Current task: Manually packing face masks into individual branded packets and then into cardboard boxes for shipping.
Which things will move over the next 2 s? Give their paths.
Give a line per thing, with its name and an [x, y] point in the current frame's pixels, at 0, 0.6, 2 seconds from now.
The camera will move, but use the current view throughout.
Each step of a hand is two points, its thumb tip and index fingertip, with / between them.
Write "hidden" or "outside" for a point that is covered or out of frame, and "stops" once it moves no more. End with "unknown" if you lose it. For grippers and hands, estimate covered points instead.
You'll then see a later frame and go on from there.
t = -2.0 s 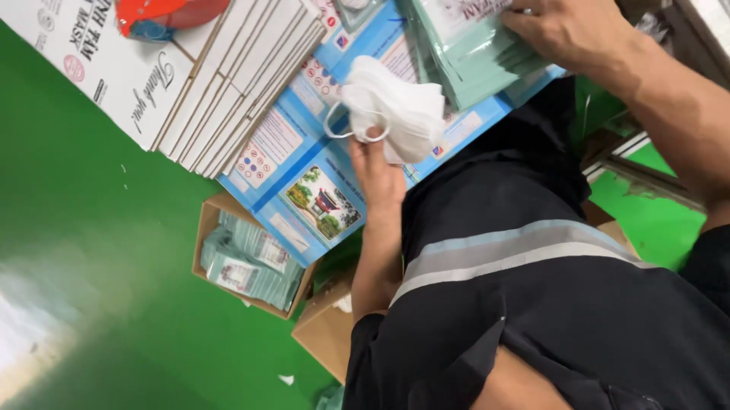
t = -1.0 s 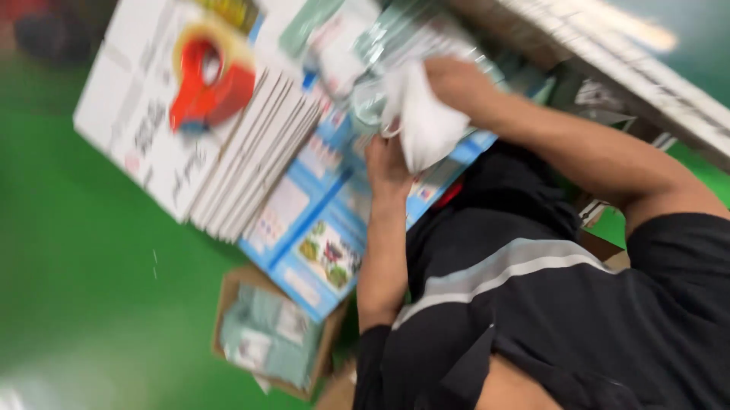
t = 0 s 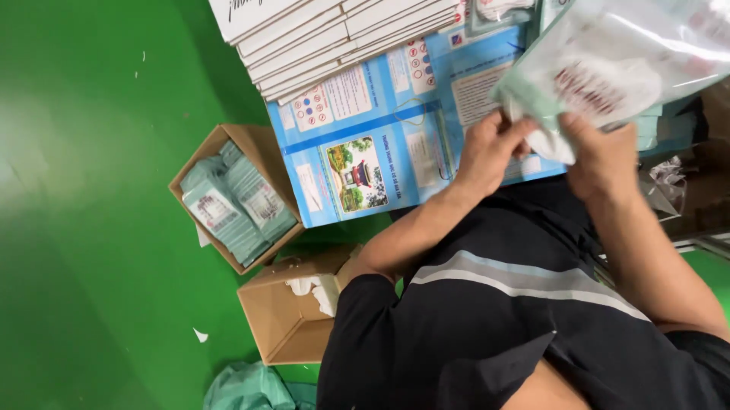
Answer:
stack of white face masks: [582, 100] [530, 126] [554, 173]
green and clear mask packet: [610, 63] [535, 126] [557, 167]
left hand: [532, 125]/[534, 131] [494, 136]/[496, 132] [518, 157]/[524, 148]
right hand: [569, 114]/[582, 77] [546, 163]/[584, 125] [600, 164]/[586, 150]

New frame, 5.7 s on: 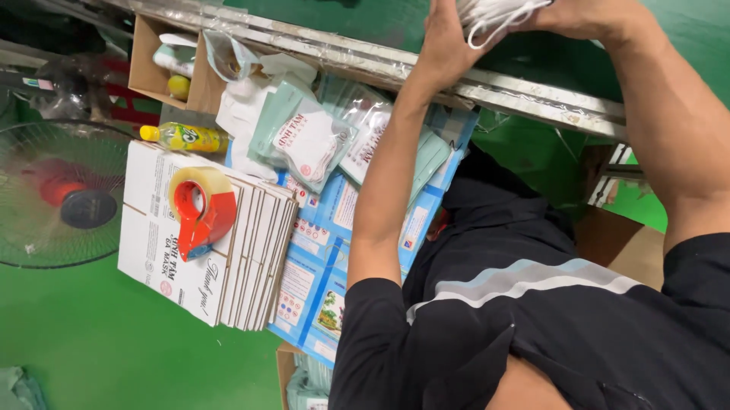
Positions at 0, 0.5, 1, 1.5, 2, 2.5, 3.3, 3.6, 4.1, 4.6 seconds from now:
stack of white face masks: [498, 14] [391, 116] [361, 200] [387, 159] [390, 179] [374, 189] [373, 179] [395, 162] [372, 169] [385, 223]
green and clear mask packet: [374, 139] [382, 133] [389, 127] [367, 148] [372, 143] [386, 128] [399, 133] [415, 142] [378, 161] [385, 219]
left hand: [500, 38]/outside [369, 129]/[358, 112] [349, 222]/[344, 211] [373, 178]/[384, 167] [377, 180]/[380, 176] [373, 190]/[360, 173] [379, 195]/[388, 190] [367, 191]/[383, 187] [356, 199]/[346, 198] [391, 218]/[354, 206]
right hand: [505, 32]/[499, 21] [428, 100]/[437, 99] [417, 115]/[416, 113] [384, 157]/[380, 147] [388, 157]/[381, 152] [375, 171]/[373, 134] [388, 173]/[381, 142] [401, 192]/[392, 167] [403, 245]/[390, 218] [400, 216]/[399, 203]

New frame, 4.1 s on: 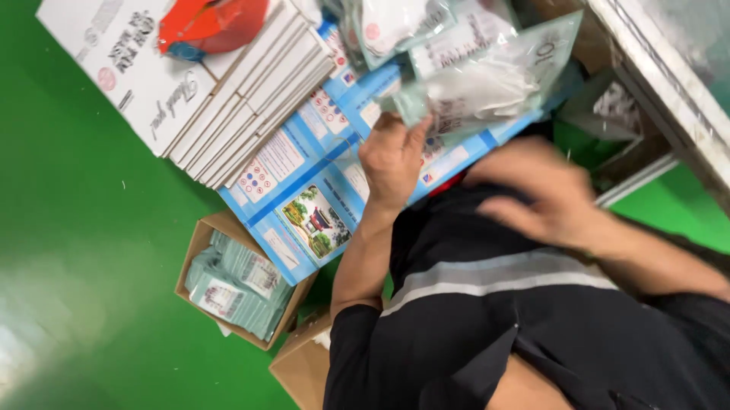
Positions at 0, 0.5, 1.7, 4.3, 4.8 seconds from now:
stack of white face masks: [485, 93] [504, 171] [490, 137] outside outside
green and clear mask packet: [488, 85] [502, 164] [489, 118] outside outside
stack of white face masks: hidden hidden hidden [630, 23] [429, 1]
left hand: [433, 122]/[423, 117] [496, 167]/[467, 134] [427, 127]/[420, 114] [597, 30]/outside [428, 30]/outside
right hand: [483, 202]/[482, 165] [503, 168]/[513, 153] [534, 61]/[540, 66] [606, 57]/[603, 32] [426, 51]/outside

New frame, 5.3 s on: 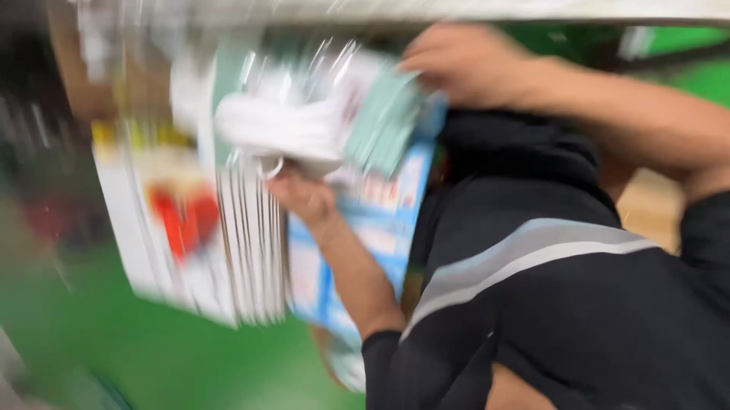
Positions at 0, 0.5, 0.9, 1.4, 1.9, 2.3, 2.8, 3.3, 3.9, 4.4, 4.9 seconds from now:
stack of white face masks: [283, 129] [349, 160] [338, 153] [392, 123] [420, 126] [391, 155] [386, 169] [347, 146] hidden hidden [382, 205]
green and clear mask packet: [359, 97] [386, 30] [367, 48] [399, 41] [355, 109] [336, 118] [369, 93] [346, 140] [327, 221] [345, 218] [370, 206]
left hand: [290, 163]/[270, 142] [335, 187]/[322, 163] [328, 174]/[324, 150] [372, 153]/[367, 132] [400, 146]/[406, 134] [371, 155]/[369, 148] [389, 179]/[386, 161] [310, 163]/[305, 152] [340, 214]/[318, 210] [345, 212]/[335, 214] [348, 206]/[337, 206]
right hand: [421, 88]/[398, 67] [435, 39]/[415, 27] [410, 69]/[409, 64] [439, 79]/[427, 71] [425, 95]/[414, 89] [376, 171]/[359, 169] [384, 157]/[377, 113] [391, 249]/[383, 231] [358, 213]/[345, 206] [362, 204]/[351, 204] [392, 169]/[386, 169]

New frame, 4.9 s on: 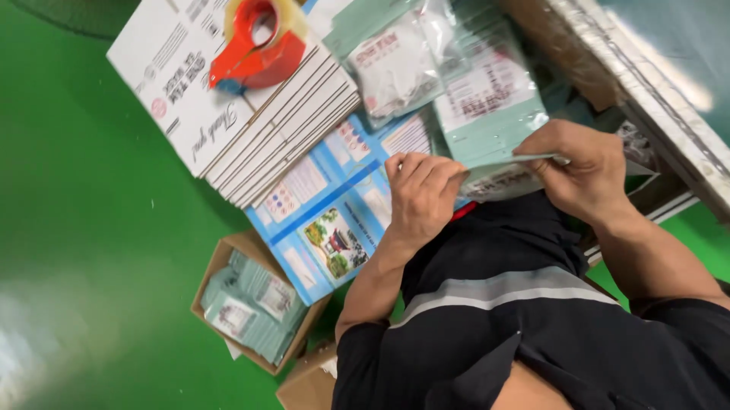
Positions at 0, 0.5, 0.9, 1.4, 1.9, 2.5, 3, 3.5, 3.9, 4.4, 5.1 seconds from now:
stack of white face masks: [500, 183] [504, 177] [498, 184] [483, 163] [403, 31] [415, 52] stops
green and clear mask packet: [504, 175] [503, 163] [503, 172] [484, 151] [397, 14] [414, 46] stops
stack of white face masks: hidden hidden hidden hidden hidden outside outside outside outside [484, 68] [462, 133]
green and clear mask packet: [485, 89] [485, 89] [485, 89] [485, 89] [485, 89] [485, 89] [485, 89] [485, 89] [485, 89] [485, 89] [480, 74]
left hand: [462, 173]/[459, 167] [455, 174]/[445, 169] [455, 177]/[446, 164] [458, 161]/[442, 134] outside [709, 100]/outside [641, 40]/outside [670, 13]/outside [645, 36]/outside [429, 93]/[427, 83] [447, 144]/[445, 124]
right hand: [522, 157]/[522, 153] [529, 138]/[537, 140] [506, 163]/[503, 154] [497, 146]/[490, 129] [656, 60]/[701, 9] outside outside [684, 15]/outside [660, 43]/[681, 11] [554, 80]/[557, 68] [528, 109]/[511, 103]

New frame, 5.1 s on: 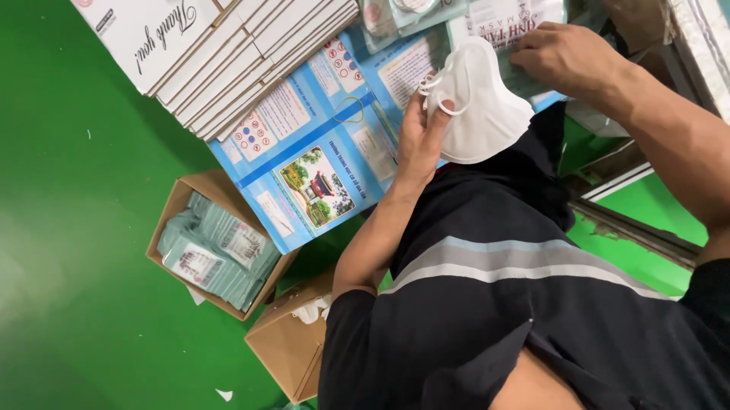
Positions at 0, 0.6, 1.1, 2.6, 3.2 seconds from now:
stack of white face masks: [479, 102] [523, 77] [507, 112] [520, 163] [512, 183]
green and clear mask packet: [508, 25] [482, 37] [530, 39] [513, 162] [508, 186]
left hand: [446, 105]/[440, 78] [489, 83]/[494, 91] [484, 100]/[473, 84] [503, 161]/[491, 123] [482, 165]/[483, 156]
right hand: [534, 69]/[516, 58] [524, 80]/[523, 54] [521, 107]/[548, 89] [534, 145]/[545, 132] [545, 150]/[536, 147]

